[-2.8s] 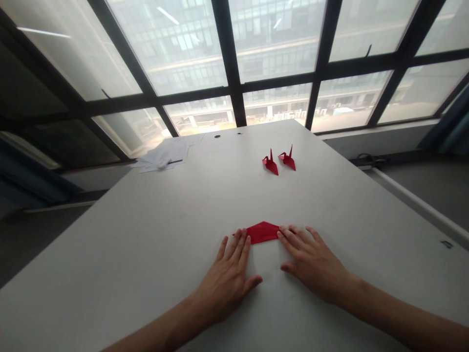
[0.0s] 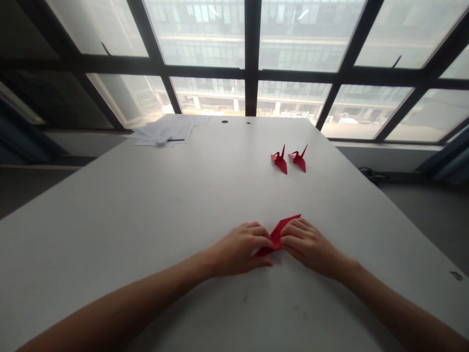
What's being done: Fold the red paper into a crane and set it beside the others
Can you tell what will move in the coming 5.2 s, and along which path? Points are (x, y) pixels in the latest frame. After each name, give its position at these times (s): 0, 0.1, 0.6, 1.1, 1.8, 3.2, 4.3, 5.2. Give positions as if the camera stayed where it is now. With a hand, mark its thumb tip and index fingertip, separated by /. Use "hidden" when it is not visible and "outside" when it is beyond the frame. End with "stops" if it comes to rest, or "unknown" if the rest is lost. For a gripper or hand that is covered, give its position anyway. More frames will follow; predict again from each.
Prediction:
left hand: (274, 264)/(276, 253) (276, 259)/(275, 253) (275, 252)/(281, 247) (274, 252)/(279, 251) (277, 255)/(279, 253) (273, 257)/(288, 253) (274, 258)/(287, 251) unknown
right hand: (284, 246)/(282, 250) (283, 242)/(281, 245) (283, 233)/(289, 236) (283, 230)/(289, 234) (288, 229)/(292, 232) (296, 233)/(286, 225) (291, 277)/(281, 274) (293, 287)/(282, 283)

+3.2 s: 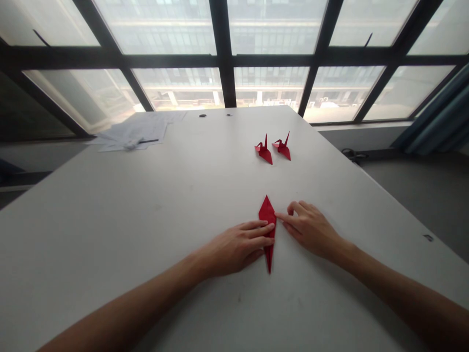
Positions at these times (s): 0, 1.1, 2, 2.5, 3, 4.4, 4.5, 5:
right hand: (285, 223)/(275, 217) (283, 268)/(274, 267) (286, 278)/(275, 276) (284, 274)/(273, 270) (285, 264)/(271, 253) (272, 222)/(272, 223) (272, 222)/(272, 224) (280, 226)/(272, 227)

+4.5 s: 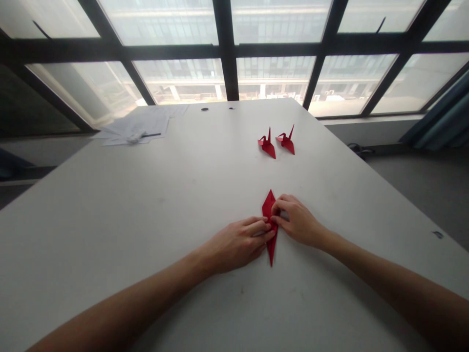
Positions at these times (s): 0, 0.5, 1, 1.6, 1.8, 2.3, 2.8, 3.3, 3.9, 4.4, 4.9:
red folded origami paper: (270, 223) (271, 223) (271, 224) (271, 223) (271, 222) (271, 221) (271, 222) (268, 217) (262, 201) (257, 206) (261, 214)
left hand: (268, 245)/(279, 238) (268, 245)/(281, 241) (267, 246)/(281, 240) (267, 246)/(276, 244) (266, 247)/(274, 242) (265, 244)/(276, 239) (264, 242)/(275, 238) (269, 254)/(279, 224) (256, 212)/(241, 182) (262, 215)/(256, 220) (263, 227)/(255, 230)
right hand: (275, 216)/(275, 218) (283, 221)/(275, 222) (287, 271)/(273, 258) (288, 283)/(273, 262) (287, 277)/(272, 256) (287, 224)/(279, 204) (282, 230)/(272, 213) (273, 206)/(275, 203) (268, 191)/(272, 181) (252, 208)/(250, 209) (264, 192)/(260, 198)

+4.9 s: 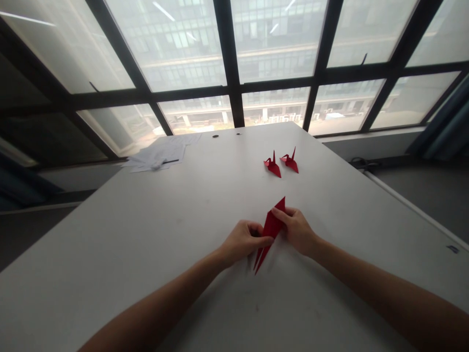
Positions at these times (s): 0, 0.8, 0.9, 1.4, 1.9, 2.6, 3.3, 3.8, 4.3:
red folded origami paper: (272, 229) (267, 216) (272, 211) (270, 215) stops
left hand: (275, 241)/(267, 245) (271, 228)/(268, 228) (268, 224)/(263, 217) (267, 227)/(262, 226) (268, 228)/(262, 224) (266, 227)/(262, 213) (265, 227)/(260, 218) (264, 227)/(264, 224) (264, 227)/(265, 222)
right hand: (274, 208)/(270, 214) (268, 217)/(266, 221) (272, 212)/(268, 214) (269, 217)/(266, 217) stops

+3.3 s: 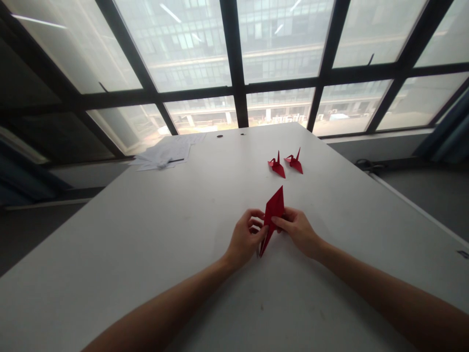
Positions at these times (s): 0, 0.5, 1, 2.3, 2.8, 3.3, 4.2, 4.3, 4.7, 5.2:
left hand: (270, 226)/(264, 217) (268, 226)/(268, 223) (268, 226)/(270, 221) (264, 226)/(271, 220) (267, 225)/(270, 223) (266, 224)/(270, 223) (262, 221)/(262, 208) (262, 219)/(254, 202) (269, 221)/(265, 217) (268, 220)/(267, 218)
right hand: (272, 218)/(269, 216) (271, 217)/(268, 218) (271, 217)/(271, 221) (272, 216)/(273, 221) (272, 218)/(272, 222) (271, 220)/(271, 224) (268, 226)/(266, 228) stops

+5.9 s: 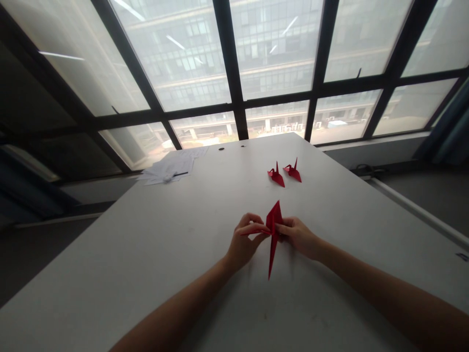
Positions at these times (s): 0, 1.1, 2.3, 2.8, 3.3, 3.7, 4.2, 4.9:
red folded origami paper: (273, 228) (272, 228) (263, 226) (267, 224) (267, 223) (267, 222) (267, 225) (265, 230)
left hand: (270, 234)/(270, 232) (270, 230)/(270, 234) (262, 223)/(260, 222) (268, 228)/(263, 216) (267, 228)/(260, 218) (266, 226)/(259, 215) (270, 229)/(264, 233) (264, 223)/(265, 231)
right hand: (272, 226)/(272, 233) (273, 232)/(272, 237) (266, 233)/(267, 236) (271, 226)/(270, 233) (270, 226)/(270, 234) (270, 226)/(270, 234) (271, 229)/(275, 238) (272, 238)/(272, 246)

